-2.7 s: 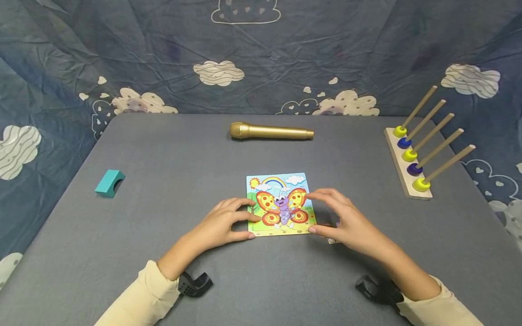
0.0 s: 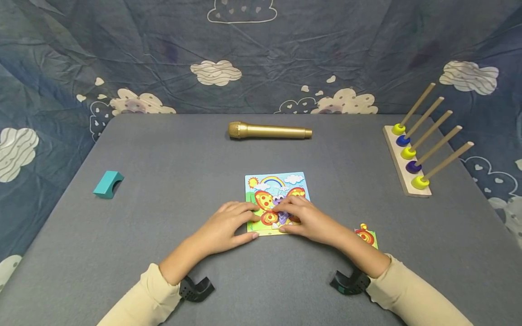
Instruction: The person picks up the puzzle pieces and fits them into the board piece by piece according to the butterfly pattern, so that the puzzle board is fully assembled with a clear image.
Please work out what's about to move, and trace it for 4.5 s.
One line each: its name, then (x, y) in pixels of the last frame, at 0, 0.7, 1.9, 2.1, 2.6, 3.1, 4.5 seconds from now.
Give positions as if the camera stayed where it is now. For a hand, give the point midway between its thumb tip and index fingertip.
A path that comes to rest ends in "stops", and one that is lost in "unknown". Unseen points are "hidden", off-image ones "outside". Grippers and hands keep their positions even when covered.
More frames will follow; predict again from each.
puzzle piece with red-orange wing on green: (366, 237) (366, 237) (366, 237) (366, 237) (366, 237) (365, 237) (300, 217)
right hand: (283, 220) (283, 220) (365, 222) (367, 227) (369, 234) (367, 236) (304, 215)

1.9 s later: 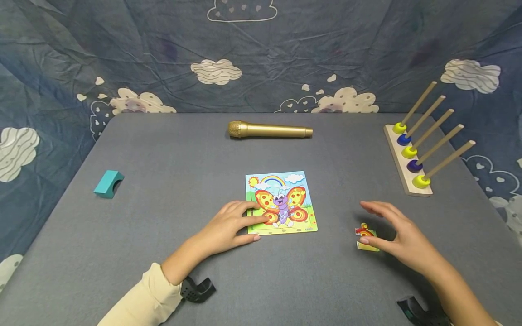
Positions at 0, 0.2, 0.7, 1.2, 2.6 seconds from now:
puzzle piece with red-orange wing on green: (366, 237) (366, 237) (366, 237) (365, 237) (300, 217)
right hand: (365, 222) (368, 227) (369, 233) (368, 235) (304, 215)

